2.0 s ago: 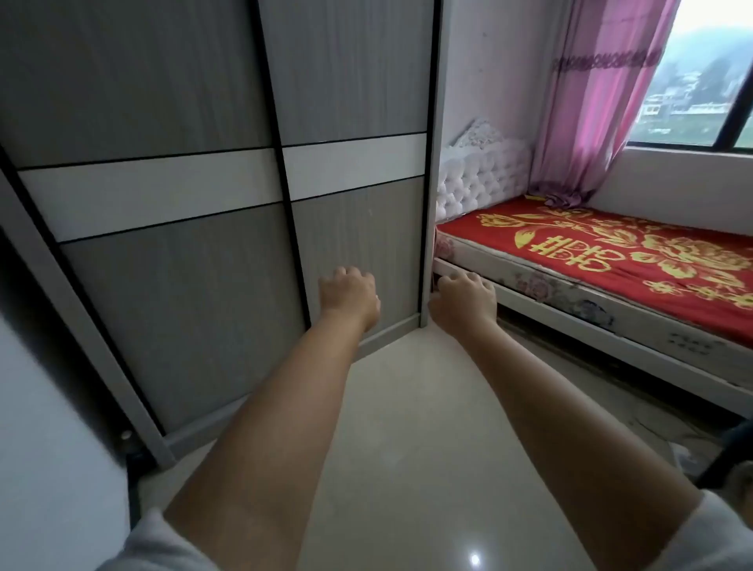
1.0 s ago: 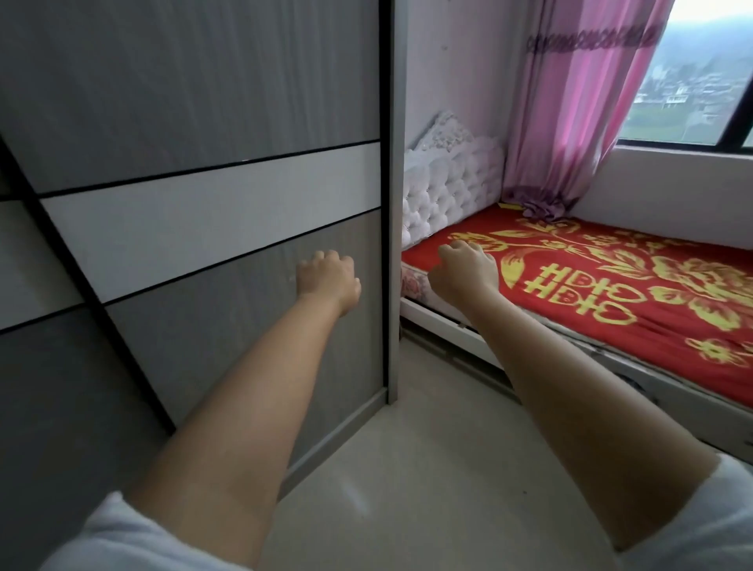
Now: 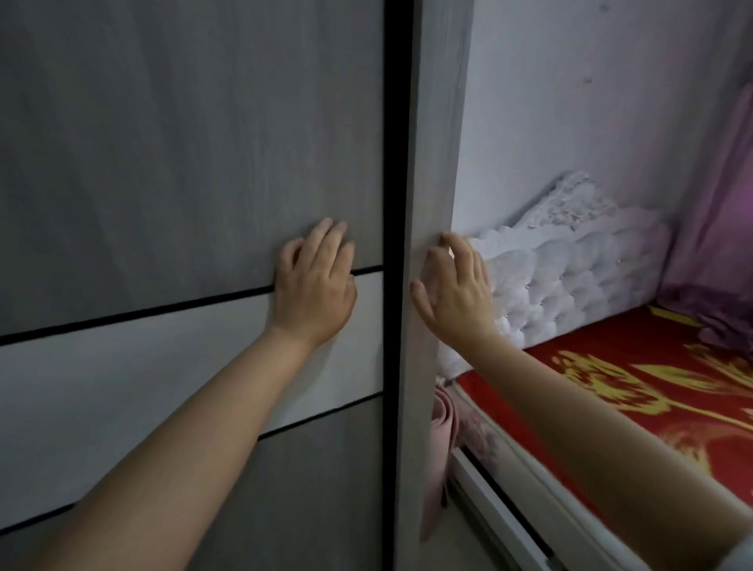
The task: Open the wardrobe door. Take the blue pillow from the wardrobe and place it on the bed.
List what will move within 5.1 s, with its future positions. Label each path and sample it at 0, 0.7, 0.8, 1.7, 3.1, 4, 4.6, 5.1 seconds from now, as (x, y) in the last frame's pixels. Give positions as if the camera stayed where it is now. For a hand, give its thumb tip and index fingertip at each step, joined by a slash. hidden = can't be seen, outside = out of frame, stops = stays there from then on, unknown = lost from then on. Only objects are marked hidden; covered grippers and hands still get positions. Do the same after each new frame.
gray sliding wardrobe door with white stripe: (194, 318) (130, 316) (103, 318) outside hidden outside hidden hidden
blue pillow: hidden hidden hidden (264, 462) (264, 462) (264, 462) (264, 462) (248, 466)
left hand: (343, 279)/(340, 261) (319, 249)/(286, 207) (300, 252)/(264, 209) outside unknown
right hand: (418, 277)/(435, 257) (406, 254)/(415, 224) (407, 256)/(410, 220) outside outside outside (269, 454)/(307, 428) (244, 534)/(248, 533)

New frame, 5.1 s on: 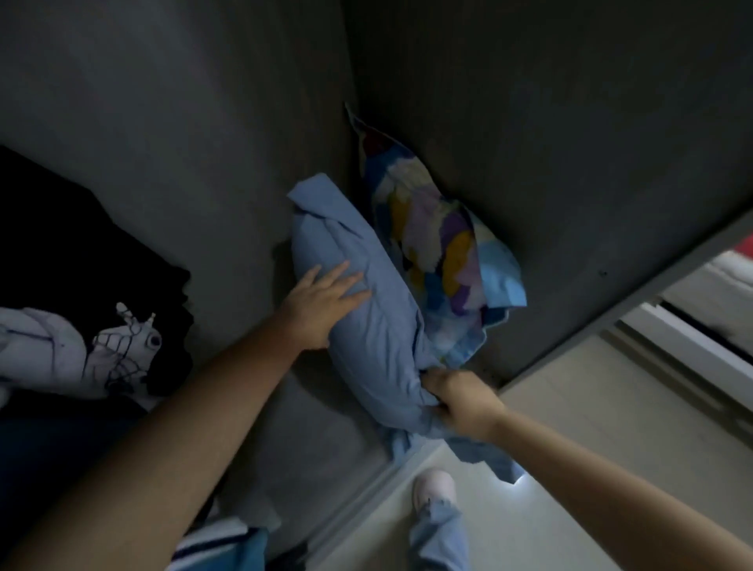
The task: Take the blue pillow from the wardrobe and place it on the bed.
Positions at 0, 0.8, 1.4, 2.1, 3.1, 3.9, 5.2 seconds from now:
blue pillow: (371, 324) outside outside outside (694, 144) outside outside
left hand: (334, 334)/(368, 281) outside outside outside (684, 121)/(649, 103) outside outside
right hand: (431, 405)/(429, 399) outside unknown

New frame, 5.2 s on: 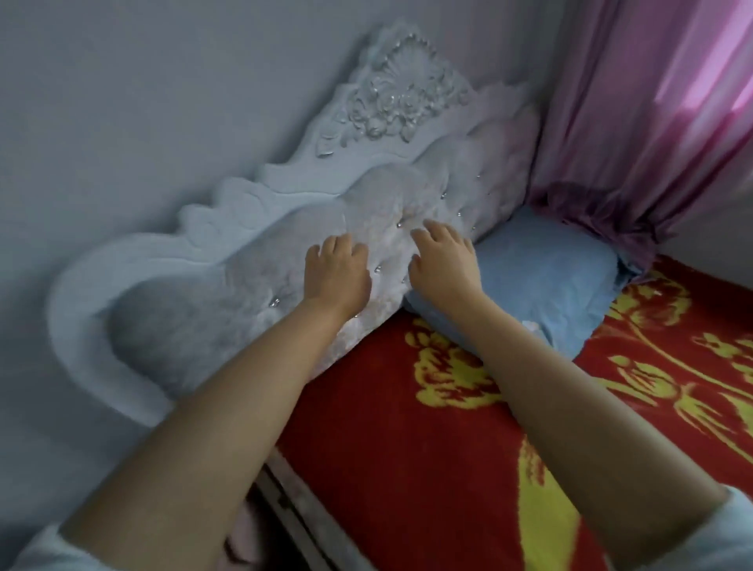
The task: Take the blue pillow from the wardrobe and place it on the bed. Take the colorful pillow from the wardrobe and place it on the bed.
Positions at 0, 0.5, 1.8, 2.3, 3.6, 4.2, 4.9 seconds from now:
colorful patterned pillow: hidden hidden hidden outside hidden hidden (558, 538)
left hand: (357, 267)/(354, 249) outside unknown
right hand: (419, 257)/(415, 233) outside unknown

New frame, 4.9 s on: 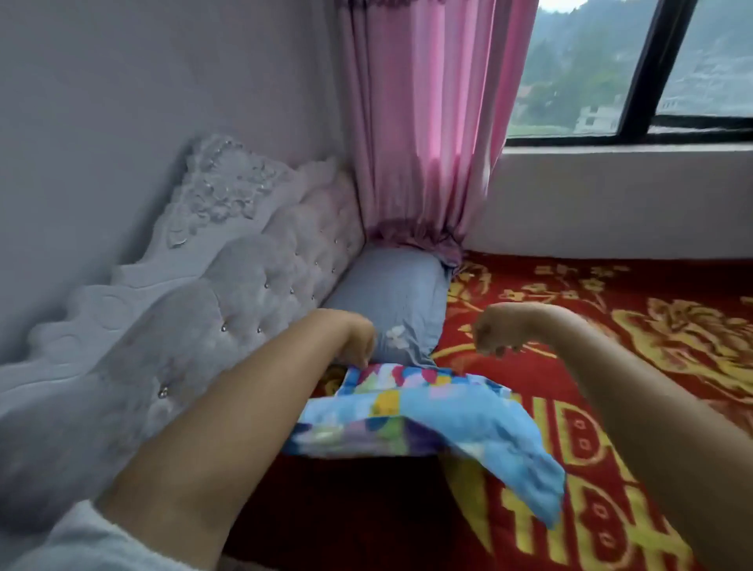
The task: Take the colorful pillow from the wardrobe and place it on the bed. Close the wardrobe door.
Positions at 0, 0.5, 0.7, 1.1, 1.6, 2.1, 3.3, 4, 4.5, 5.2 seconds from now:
colorful patterned pillow: (424, 424) (410, 487) (404, 509) (399, 515) (338, 455) (319, 454) (289, 397) stops
left hand: (359, 364)/(355, 364) (359, 437)/(356, 434) (352, 472)/(335, 458) (332, 490)/(325, 493) (261, 434)/(266, 420) (258, 443)/(262, 436) unknown
right hand: (486, 345)/(489, 358) (457, 454)/(467, 460) (443, 496)/(467, 497) (458, 512)/(460, 509) (402, 419)/(404, 415) (355, 459)/(358, 459) outside unknown

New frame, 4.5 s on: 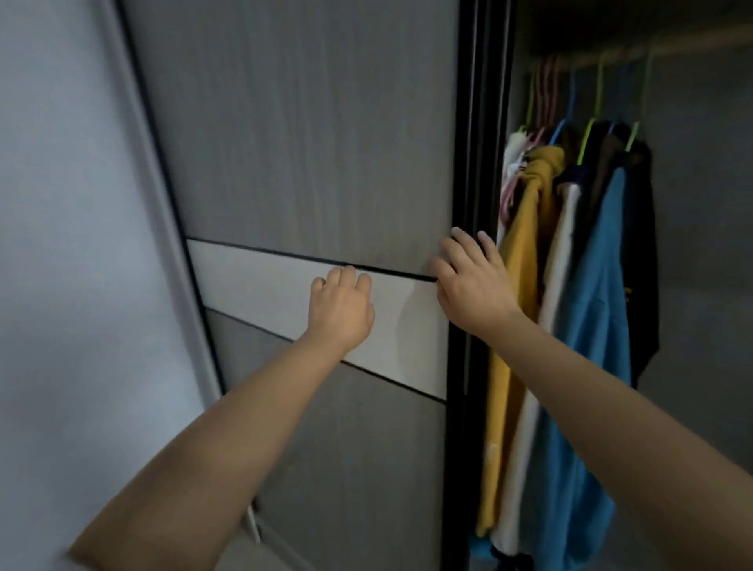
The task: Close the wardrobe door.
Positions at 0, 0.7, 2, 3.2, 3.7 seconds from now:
gray sliding wardrobe door with white stripe: (324, 277) (320, 235) (568, 259) outside outside
left hand: (365, 298)/(359, 278) (397, 270)/(391, 232) (522, 256)/(502, 215) outside outside
right hand: (451, 286)/(448, 268) (470, 284)/(465, 278) (678, 269)/(743, 241) outside outside

